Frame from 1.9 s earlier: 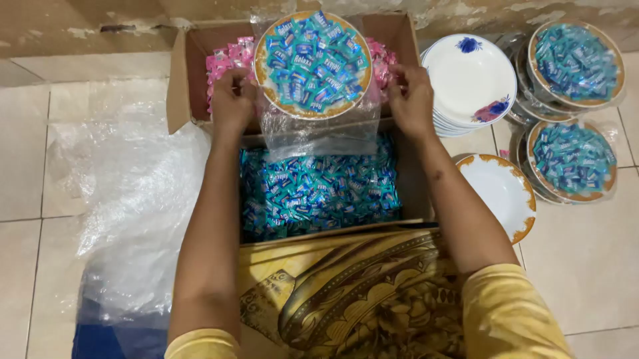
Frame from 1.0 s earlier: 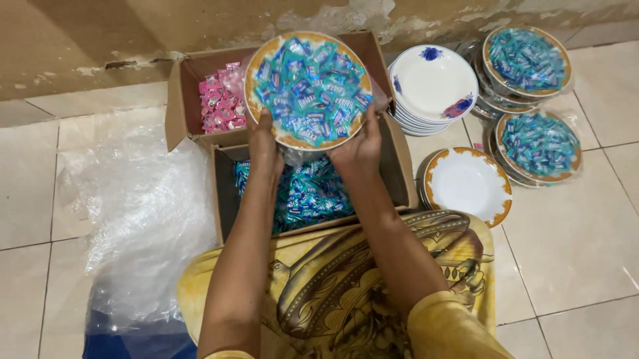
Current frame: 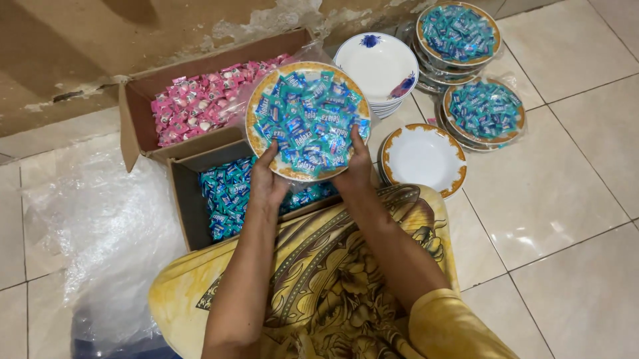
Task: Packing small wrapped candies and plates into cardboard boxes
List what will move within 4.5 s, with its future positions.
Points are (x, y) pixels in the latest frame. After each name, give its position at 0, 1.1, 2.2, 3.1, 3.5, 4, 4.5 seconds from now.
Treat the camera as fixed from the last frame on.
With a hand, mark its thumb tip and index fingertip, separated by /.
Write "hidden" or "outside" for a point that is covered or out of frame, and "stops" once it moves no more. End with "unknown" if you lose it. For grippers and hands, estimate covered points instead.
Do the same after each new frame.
bagged gold-rimmed plate of blue candies: (309, 122) (363, 105) (491, 105) stops
white plate with gold rim: (423, 162) (423, 162) (423, 162) (425, 163) (430, 164) (375, 64) (249, 75)
left hand: (274, 141)/(283, 136) (299, 100)/(321, 91) (254, 184)/(254, 179) (246, 180)/(246, 174) (210, 189)/(207, 182) (221, 183)/(223, 175) (232, 185)/(232, 177)
right hand: (357, 125)/(338, 117) (405, 122)/(390, 115) (518, 118)/(506, 111) (444, 175)/(465, 164) (461, 163)/(478, 162) (420, 85)/(443, 60) (285, 82)/(302, 63)

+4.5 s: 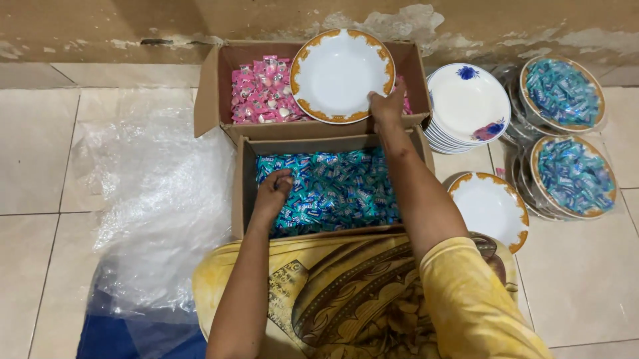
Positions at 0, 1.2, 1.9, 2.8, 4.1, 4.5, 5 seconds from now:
clear plastic bag: hidden (159, 250) (207, 138) (319, 152) (362, 148) (359, 117) (298, 100)
left hand: (290, 181)/(290, 172) (195, 226)/(189, 221) (165, 178)/(180, 169) (292, 139)/(308, 128) (323, 163)/(314, 149) (292, 156)/(311, 153) (266, 146)/(256, 129)
right hand: (371, 91)/(394, 77) (379, 140)/(395, 111) (364, 124)/(369, 100) (387, 147)/(386, 137) (401, 161)/(415, 155) (422, 129)/(435, 126) (393, 92)/(406, 81)

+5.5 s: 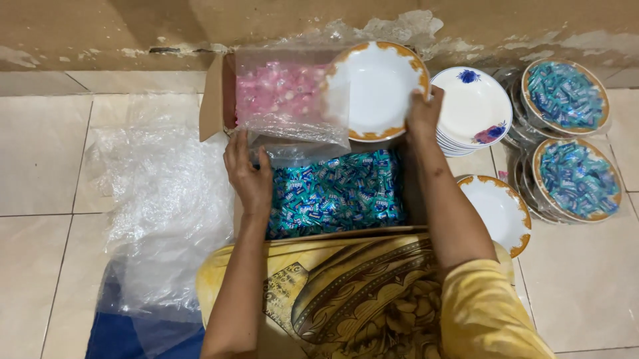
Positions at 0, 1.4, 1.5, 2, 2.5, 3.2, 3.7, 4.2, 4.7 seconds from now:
white plate with gold rim: (375, 91) (365, 148) (358, 146) (339, 122) (349, 121) (344, 107) (343, 99) (328, 90) (329, 86)
clear plastic bag: (293, 108) (344, 106) (343, 116) (343, 123) (346, 122) (343, 115) (341, 107) (327, 97) (329, 94)
left hand: (260, 148)/(245, 128) (315, 182)/(316, 162) (302, 165)/(305, 148) (298, 153)/(297, 151) (294, 117)/(297, 114) (310, 111)/(303, 114) (298, 111)/(294, 107) (289, 108)/(289, 102) (290, 117)/(321, 95)
right hand: (418, 89)/(428, 86) (400, 159)/(411, 144) (389, 151)/(394, 143) (394, 116)/(392, 108) (397, 113)/(392, 116) (382, 104)/(392, 97) (377, 114)/(382, 106) (361, 110)/(373, 106) (367, 119)/(339, 95)

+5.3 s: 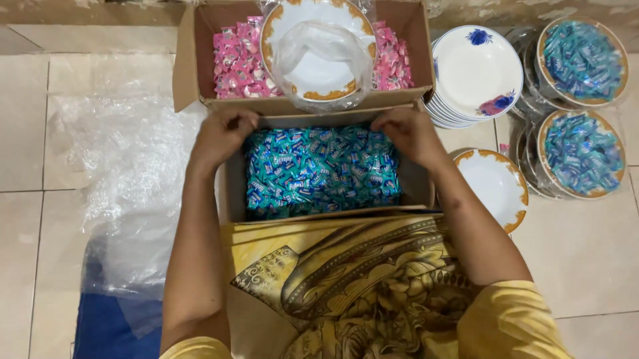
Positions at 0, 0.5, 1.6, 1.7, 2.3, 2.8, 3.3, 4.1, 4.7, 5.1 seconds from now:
handful of blue wrapped candies: hidden hidden (300, 167) (300, 167) (291, 166) (288, 162) (302, 159) (307, 168) (296, 161) (293, 144)
handful of blue wrapped candies: hidden hidden (358, 158) (360, 154) (363, 134) (388, 142) (343, 153) (332, 165) (350, 153) (370, 136)
left hand: (258, 123)/(262, 118) (308, 181)/(309, 174) (297, 153)/(307, 152) (297, 155)/(307, 151) (287, 151)/(290, 136) (291, 142)/(291, 133) (311, 163)/(308, 156) (319, 177)/(306, 166) (295, 140)/(306, 141) (291, 124)/(299, 123)
right hand: (381, 128)/(373, 130) (351, 176)/(348, 170) (354, 140)/(350, 146) (356, 141)/(351, 147) (365, 144)/(370, 140) (393, 116)/(371, 110) (339, 155)/(338, 150) (324, 176)/(326, 163) (361, 124)/(333, 131) (367, 125)/(355, 122)

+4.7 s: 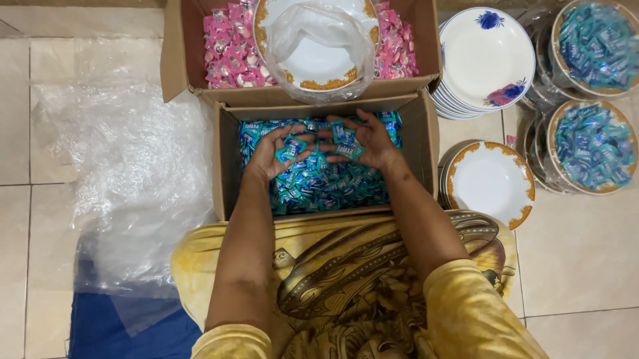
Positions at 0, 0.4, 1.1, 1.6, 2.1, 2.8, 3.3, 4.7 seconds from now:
handful of blue wrapped candies: (291, 150) (287, 132) (309, 53) stops
handful of blue wrapped candies: (346, 142) (367, 124) (325, 30) stops
handful of blue wrapped candies: hidden hidden hidden (303, 154) (291, 145) (280, 145) (304, 143) (288, 147)
handful of blue wrapped candies: hidden hidden hidden (339, 148) (363, 143) (361, 141) (338, 149) (350, 143)
left hand: (289, 127)/(301, 129) (285, 111)/(293, 109) (266, 112)/(271, 109) (305, 158)/(307, 154) (278, 125)/(293, 120) (280, 126)/(287, 121) (310, 143)/(308, 137) (285, 135)/(289, 132)
right hand: (358, 110)/(328, 118) (363, 111)/(351, 108) (363, 100)/(358, 99) (340, 152)/(330, 143) (391, 102)/(344, 112) (378, 100)/(343, 108) (332, 153)/(333, 148) (350, 129)/(340, 125)

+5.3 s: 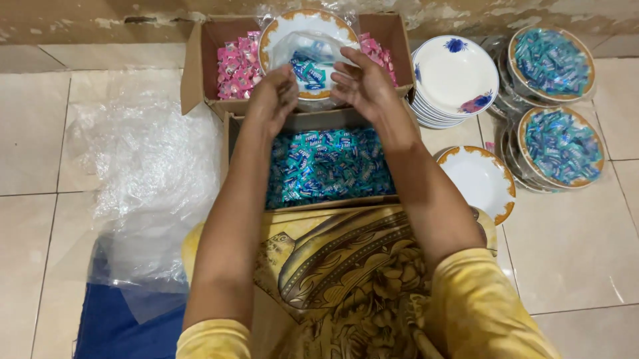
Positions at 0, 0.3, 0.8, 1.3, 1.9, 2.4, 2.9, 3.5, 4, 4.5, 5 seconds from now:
handful of blue wrapped candies: hidden hidden (297, 162) (289, 146) (285, 166) (283, 154) (289, 152) (288, 151) (288, 154) (290, 153) (309, 73)
handful of blue wrapped candies: hidden hidden (340, 155) (342, 134) (347, 166) (350, 149) (342, 150) (343, 153) (340, 160) (340, 134) (320, 67)
left hand: (288, 71)/(289, 74) (293, 142)/(296, 141) (305, 167)/(303, 165) (290, 132)/(285, 135) (291, 162)/(285, 161) (290, 130)/(287, 141) (297, 154)/(290, 146) (291, 137)/(295, 140) (283, 131)/(295, 141) (287, 136)/(296, 136) (289, 75)/(303, 73)
right hand: (350, 52)/(340, 51) (339, 134)/(337, 136) (331, 162)/(336, 155) (364, 113)/(333, 116) (338, 175)/(344, 167) (345, 138)/(346, 141) (331, 149)/(332, 147) (336, 154)/(334, 153) (336, 148)/(335, 151) (346, 125)/(336, 125) (338, 54)/(334, 54)

